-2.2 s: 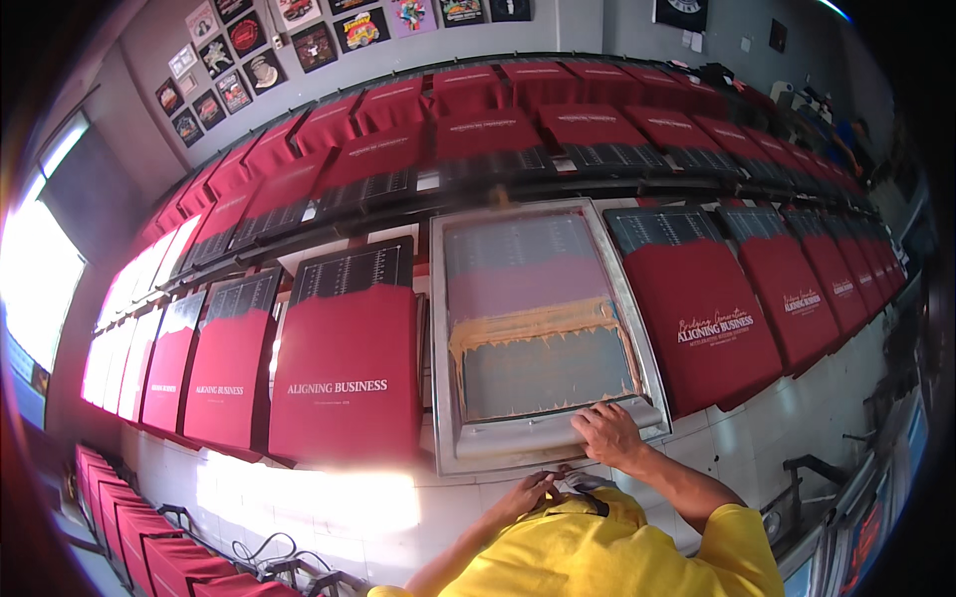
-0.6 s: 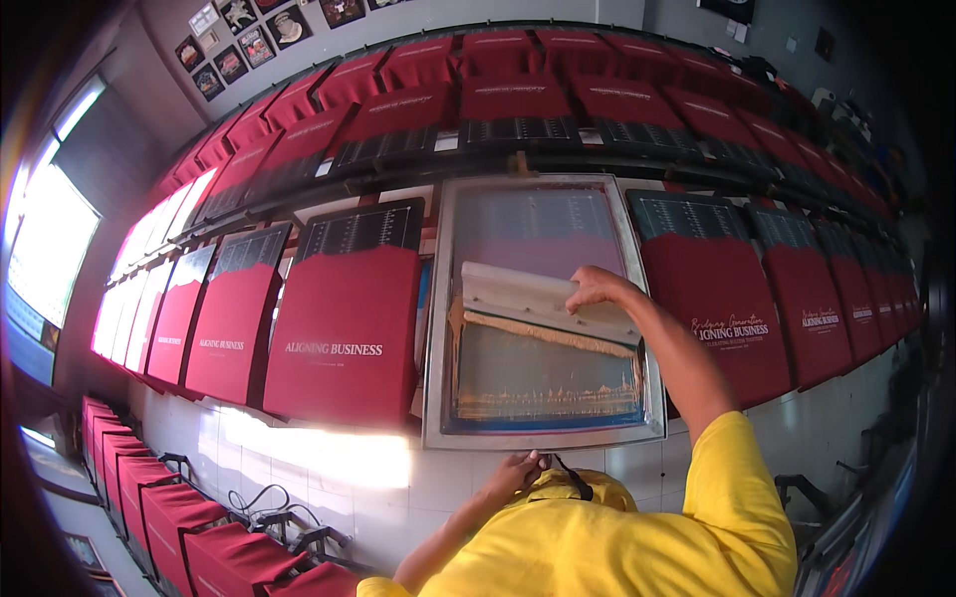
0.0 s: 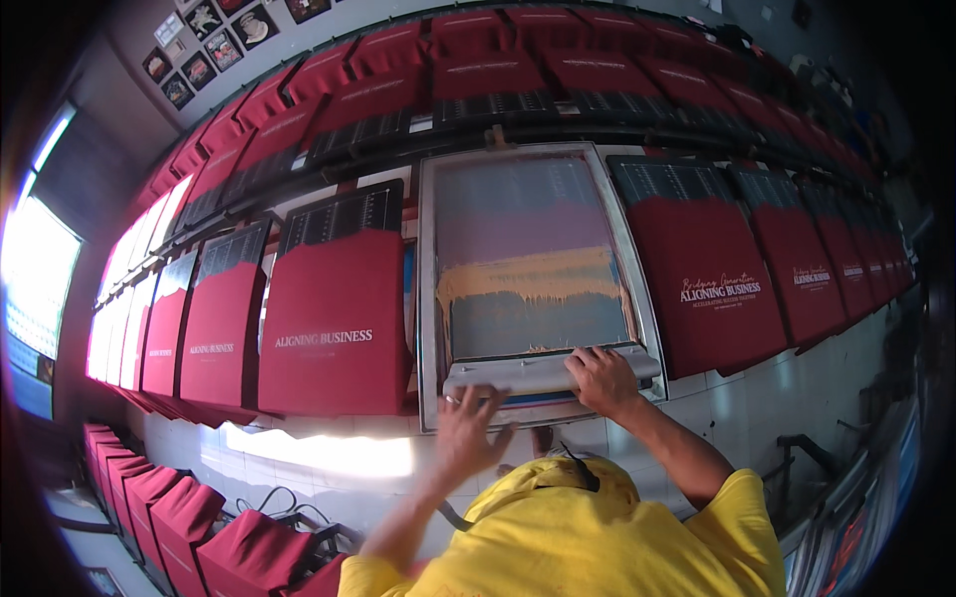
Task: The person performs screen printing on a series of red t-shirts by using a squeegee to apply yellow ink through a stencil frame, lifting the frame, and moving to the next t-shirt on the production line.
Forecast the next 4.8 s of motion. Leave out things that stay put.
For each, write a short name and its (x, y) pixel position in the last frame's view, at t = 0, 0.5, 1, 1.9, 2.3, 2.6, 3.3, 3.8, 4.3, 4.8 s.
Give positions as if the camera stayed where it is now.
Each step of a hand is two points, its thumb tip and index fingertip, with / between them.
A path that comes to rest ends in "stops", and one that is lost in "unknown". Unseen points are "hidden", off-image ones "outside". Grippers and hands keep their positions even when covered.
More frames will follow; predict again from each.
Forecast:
metal screen printing frame: (530, 272) (530, 272) (530, 272) (530, 272) (530, 272) (530, 272) (530, 272) (527, 272) (516, 272) (380, 292)
aluminium-handled squeegee: (550, 373) (540, 364) (538, 351) (541, 392) (528, 289) (531, 311) (544, 397) (516, 406) stops
left hand: (506, 416)/(502, 394) (461, 380)/(466, 367) (460, 369)/(468, 347) (459, 408)/(468, 383) (454, 301)/(459, 291) (453, 329)/(460, 311) (472, 428)/(476, 394) (416, 374)/(415, 386) (405, 378)/(405, 379) (289, 387)/(302, 393)
right hand: (580, 376)/(573, 364) (616, 363)/(612, 354) (609, 345)/(606, 339) (613, 382)/(611, 375) (599, 284)/(594, 277) (609, 306)/(604, 301) (591, 414)/(608, 381) (651, 333)/(652, 332) (657, 336)/(653, 350) (534, 368)/(534, 378)

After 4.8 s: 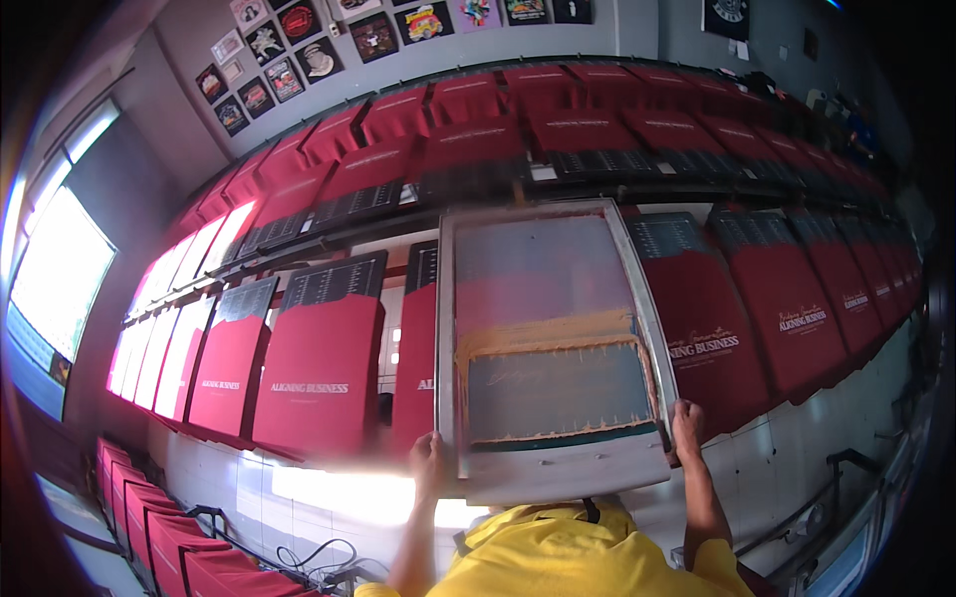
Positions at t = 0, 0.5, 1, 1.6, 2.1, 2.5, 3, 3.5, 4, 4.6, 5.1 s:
metal screen printing frame: (550, 331) (493, 337) (492, 333) (485, 336) stops
aluminium-handled squeegee: (568, 464) (568, 464) (568, 464) (568, 464) (500, 447) (492, 371) (488, 370) (487, 352) (497, 429) (493, 428) (494, 450)
left hand: (435, 432)/(445, 438) (384, 418)/(390, 430) (385, 422)/(392, 428) (381, 430)/(385, 430) (495, 495)/(504, 494) (486, 478)/(498, 493) (485, 481)/(491, 496) (483, 483)/(490, 497) (483, 480)/(493, 494) (422, 437)/(429, 425) (420, 449)/(427, 429)
right hand: (682, 399)/(677, 409) (622, 397)/(621, 408) (617, 400)/(616, 408) (581, 417)/(588, 399) (526, 455)/(518, 439) (519, 385)/(510, 370) (512, 369)/(507, 362) (508, 360)/(507, 345) (520, 427)/(514, 418) (556, 426)/(552, 419) (551, 443)/(549, 434)

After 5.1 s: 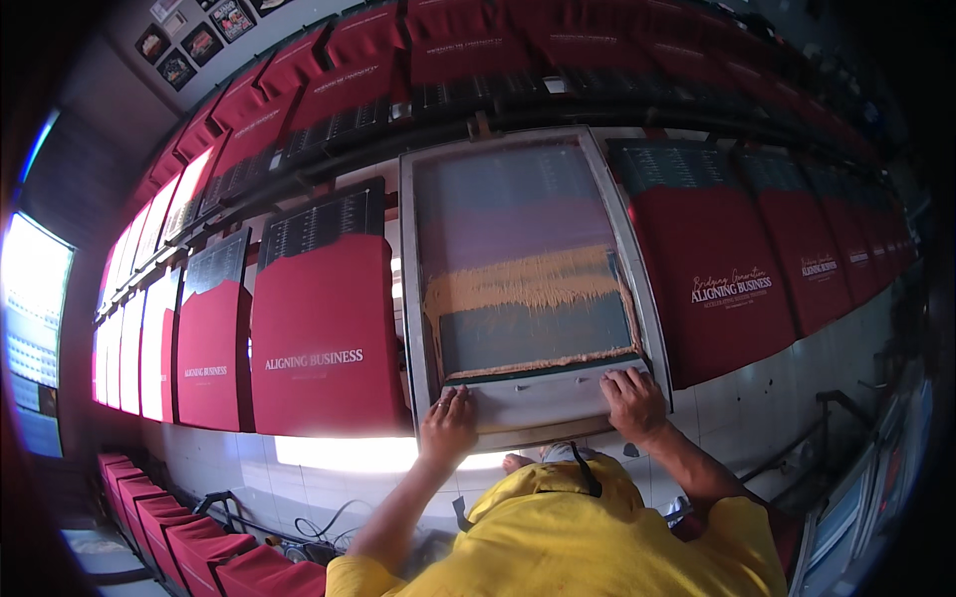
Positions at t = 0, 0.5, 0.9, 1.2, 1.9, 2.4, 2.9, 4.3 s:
metal screen printing frame: (523, 273) (523, 273) (523, 273) (523, 273) (523, 273) (523, 273) (519, 271) (332, 308)
aluminium-handled squeegee: (541, 401) (524, 301) (542, 415) (530, 345) (538, 398) (539, 415) (288, 448) (288, 448)
left hand: (460, 413)/(467, 389) (444, 322)/(451, 307) (457, 432)/(465, 409) (451, 368)/(457, 344) (459, 408)/(464, 387) (476, 445)/(472, 411) (413, 389)/(417, 389) (256, 398)/(267, 400)
right hand: (610, 391)/(608, 381) (598, 302)/(593, 293) (613, 408)/(610, 397) (602, 341)/(599, 336) (614, 388)/(610, 382) (597, 423)/(610, 391) (660, 332)/(660, 329) (463, 373)/(480, 372)

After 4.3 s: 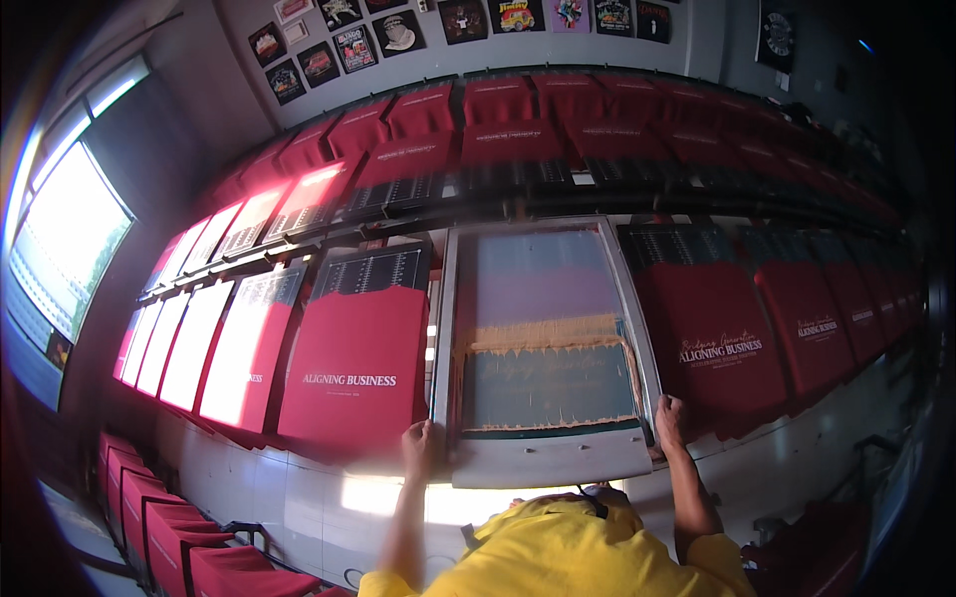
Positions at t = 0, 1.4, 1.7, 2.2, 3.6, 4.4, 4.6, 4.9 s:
aluminium-handled squeegee: (553, 458) (553, 458) (546, 442) (541, 362) (545, 429) (544, 448) (544, 463) (536, 377)
left hand: (432, 418)/(437, 423) (512, 501)/(519, 500) (538, 489)/(548, 492) (536, 470)/(549, 485) (531, 483)/(533, 487) (467, 448)/(474, 430) (466, 456)/(476, 435) (466, 379)/(474, 366)
right hand: (660, 394)/(662, 397) (571, 472)/(555, 444) (571, 452)/(566, 438) (568, 378)/(564, 360) (569, 433)/(568, 419) (607, 442)/(606, 433) (604, 439)/(605, 434) (598, 363)/(594, 358)

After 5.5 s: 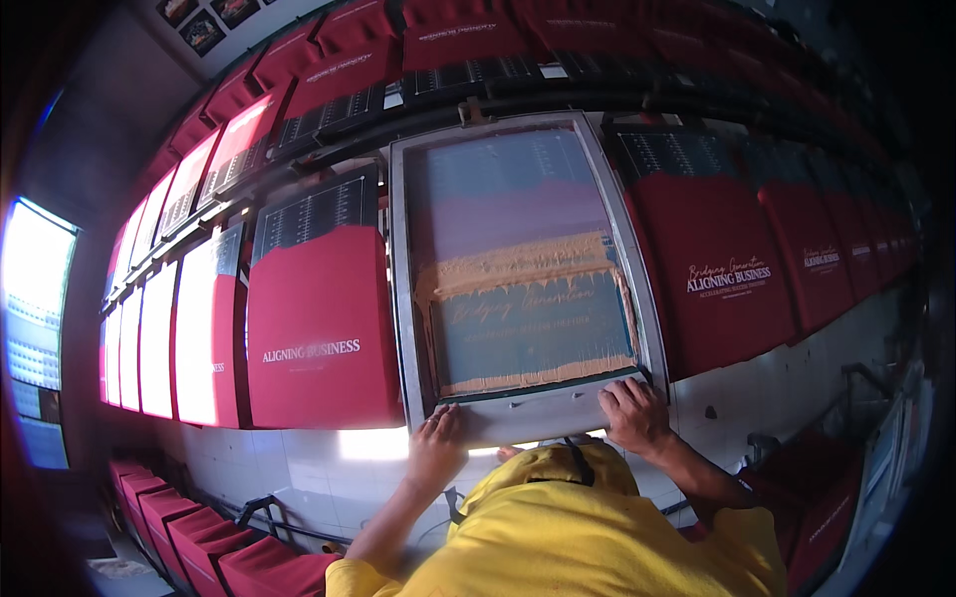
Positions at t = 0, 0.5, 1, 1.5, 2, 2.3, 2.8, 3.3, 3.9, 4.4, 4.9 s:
metal screen printing frame: (517, 266) (517, 266) (517, 266) (517, 266) (517, 264) (520, 265) (436, 276) (341, 300) (340, 294) (318, 304) (318, 304)
aluminium-handled squeegee: (539, 413) (518, 295) (535, 362) (533, 365) (518, 391) (518, 391) (518, 391) (518, 391) (518, 391) (518, 391) (440, 382)
left hand: (451, 436)/(459, 413) (438, 318)/(444, 303) (449, 409)/(454, 388) (475, 441)/(471, 409) (408, 383)/(402, 389) (404, 377)/(405, 388) (332, 389)/(342, 386) (266, 395)/(278, 399) (263, 386)/(272, 392) (248, 394)/(253, 392) (339, 469)/(356, 462)
right hand: (611, 407)/(610, 398) (591, 290)/(588, 280) (611, 380)/(607, 376) (587, 420)/(603, 389) (652, 328)/(651, 328) (648, 322)/(646, 339) (601, 352)/(606, 356) (485, 364)/(502, 362) (475, 358)/(489, 358) (430, 376)/(443, 362) (354, 431)/(336, 413)

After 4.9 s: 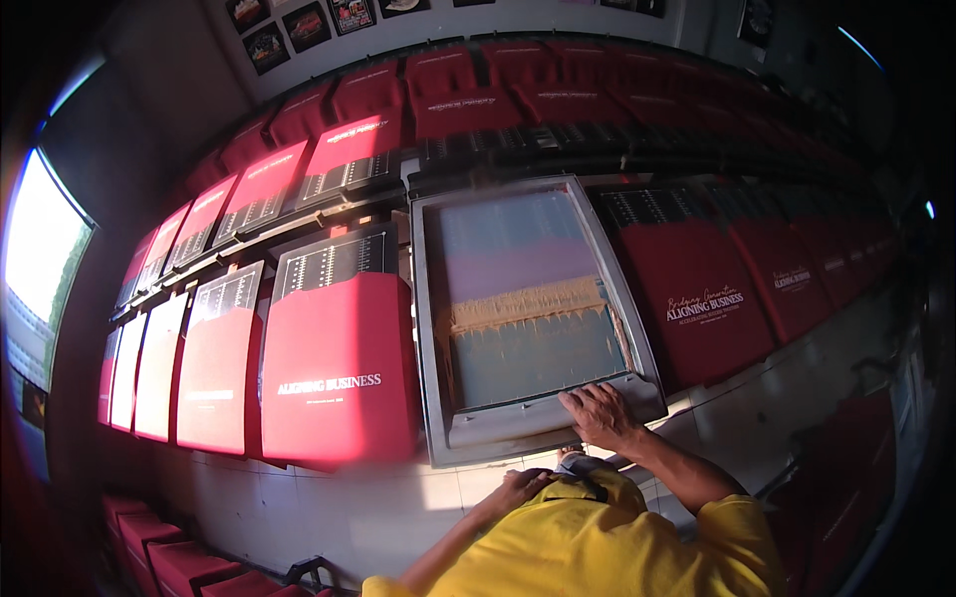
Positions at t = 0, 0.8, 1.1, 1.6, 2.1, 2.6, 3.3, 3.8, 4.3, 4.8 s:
aluminium-handled squeegee: (550, 413) (526, 332) (527, 341) (515, 314) (541, 410) (535, 397) (534, 414) (524, 363) (539, 442) (518, 328)
left hand: (544, 477)/(550, 472) (543, 457)/(551, 471) (541, 455)/(551, 471) (538, 457)/(547, 469) (541, 457)/(551, 466) (467, 429)/(470, 414) (460, 412)/(463, 390) (453, 376)/(457, 361) (459, 427)/(466, 405) (445, 336)/(452, 328)
right hand: (580, 424)/(566, 405) (552, 325)/(550, 318) (555, 322)/(553, 316) (548, 306)/(550, 294) (571, 407)/(569, 394) (613, 396)/(604, 380) (610, 376)/(607, 371) (608, 343)/(604, 334) (616, 390)/(610, 379) (594, 309)/(593, 302)

